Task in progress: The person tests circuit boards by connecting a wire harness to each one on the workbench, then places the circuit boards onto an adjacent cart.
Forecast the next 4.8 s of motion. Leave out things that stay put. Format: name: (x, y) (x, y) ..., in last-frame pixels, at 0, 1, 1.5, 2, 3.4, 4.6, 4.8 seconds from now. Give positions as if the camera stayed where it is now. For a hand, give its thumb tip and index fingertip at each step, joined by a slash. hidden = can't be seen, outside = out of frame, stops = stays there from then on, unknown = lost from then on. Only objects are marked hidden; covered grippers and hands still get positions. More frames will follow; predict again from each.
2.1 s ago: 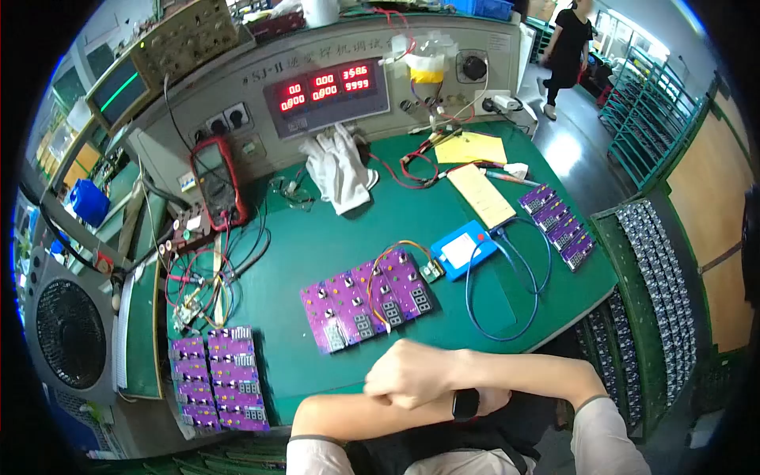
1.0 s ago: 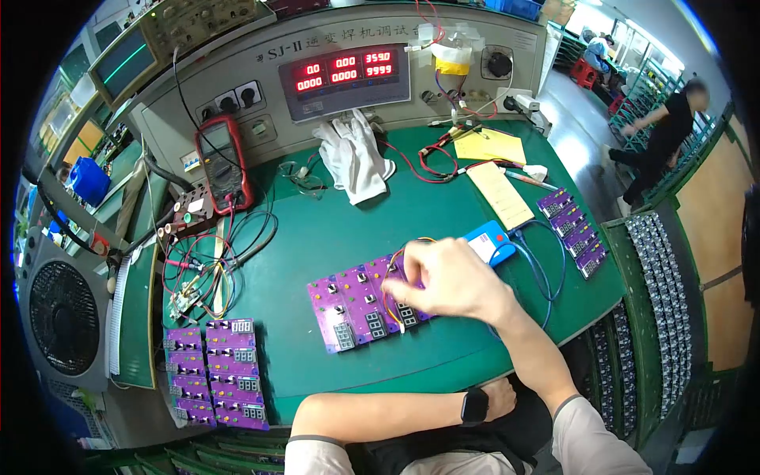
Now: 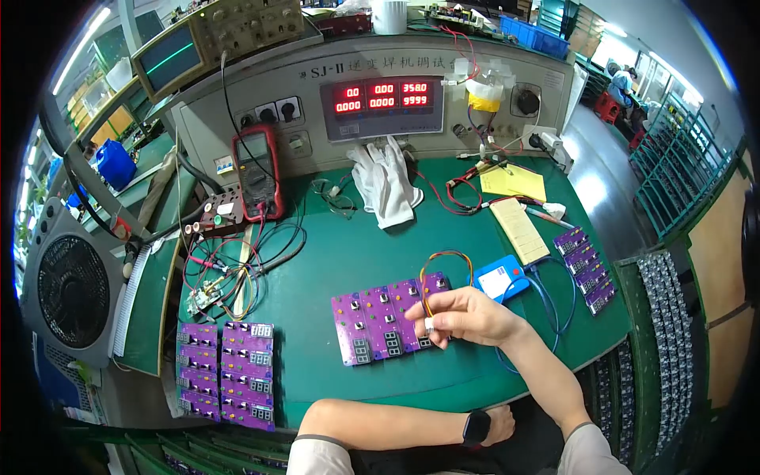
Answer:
multicolored wire harness with white connector: (427, 262) (447, 277) (448, 298) (443, 298) (438, 296) stops
right hand: (436, 319)/(408, 311) (432, 342)/(417, 339) (417, 343)/(409, 336) stops

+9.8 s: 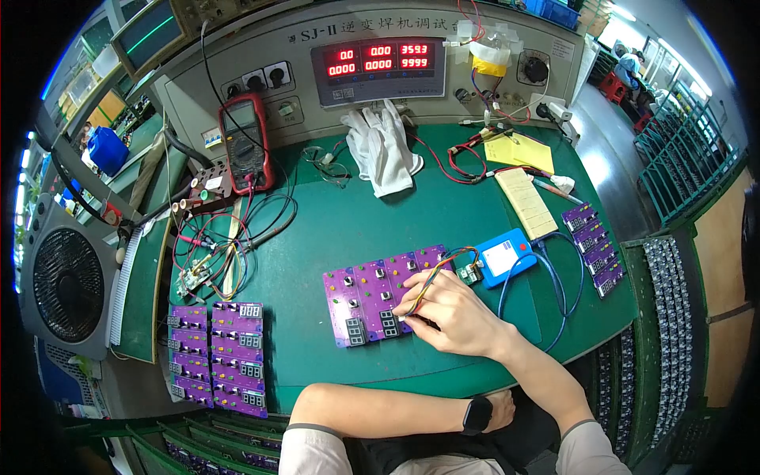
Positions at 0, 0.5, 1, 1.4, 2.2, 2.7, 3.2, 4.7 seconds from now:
multicolored wire harness with white connector: (436, 270) (446, 266) (469, 235) (447, 245) (434, 270) stops
right hand: (409, 323)/(402, 312) (412, 320)/(403, 312) (448, 286)/(439, 275) (435, 312)/(414, 299) (408, 323)/(404, 314) stops

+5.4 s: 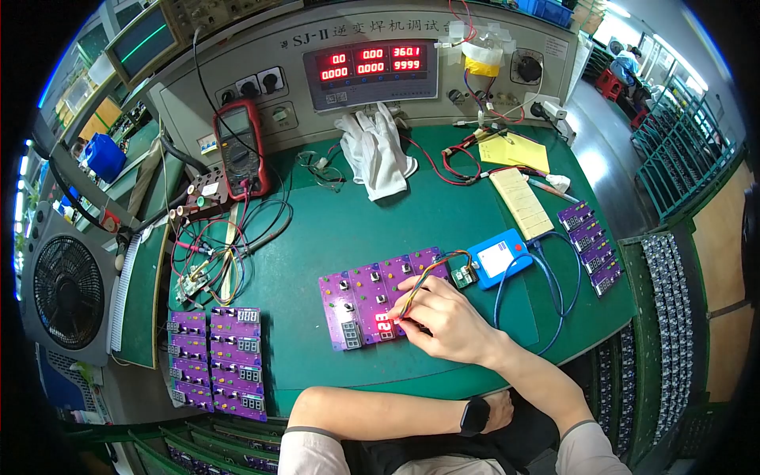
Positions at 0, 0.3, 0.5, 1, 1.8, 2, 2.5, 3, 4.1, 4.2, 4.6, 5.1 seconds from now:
right hand: (403, 326)/(402, 317) (404, 325)/(399, 317) (405, 325)/(399, 317) (405, 326)/(399, 316) (406, 325)/(394, 315) (404, 326)/(391, 312) (404, 324)/(388, 306) (404, 326)/(394, 311) (405, 326)/(396, 314) (405, 325)/(395, 314) stops

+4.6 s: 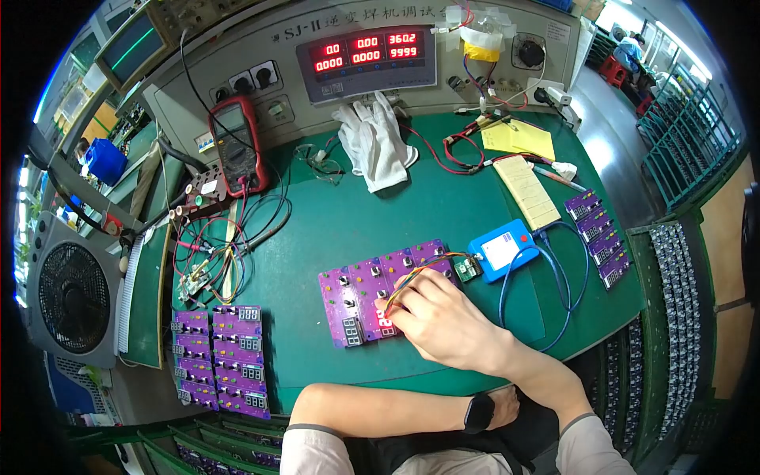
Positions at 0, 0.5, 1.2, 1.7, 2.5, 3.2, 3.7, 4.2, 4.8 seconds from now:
multicolored wire harness with white connector: (418, 271) (414, 272) (413, 271) (413, 270) (440, 228) (430, 250) (435, 268) stops
right hand: (408, 325)/(394, 312) (406, 327)/(390, 312) (404, 325)/(389, 312) (406, 325)/(387, 309) (435, 294)/(423, 279) (416, 321)/(405, 312) (407, 322)/(405, 313) stops

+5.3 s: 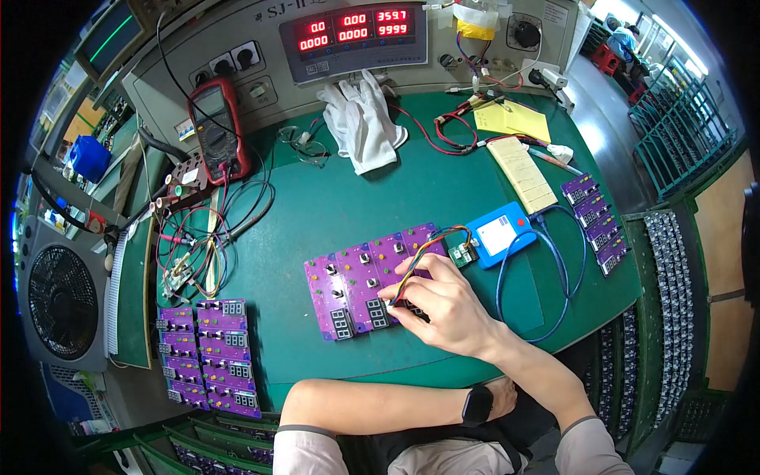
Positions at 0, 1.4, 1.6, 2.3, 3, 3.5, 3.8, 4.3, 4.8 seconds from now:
multicolored wire harness with white connector: (420, 252) (420, 256) (419, 268) (429, 280) (430, 269) (430, 270) (430, 268) (427, 268) (424, 267)

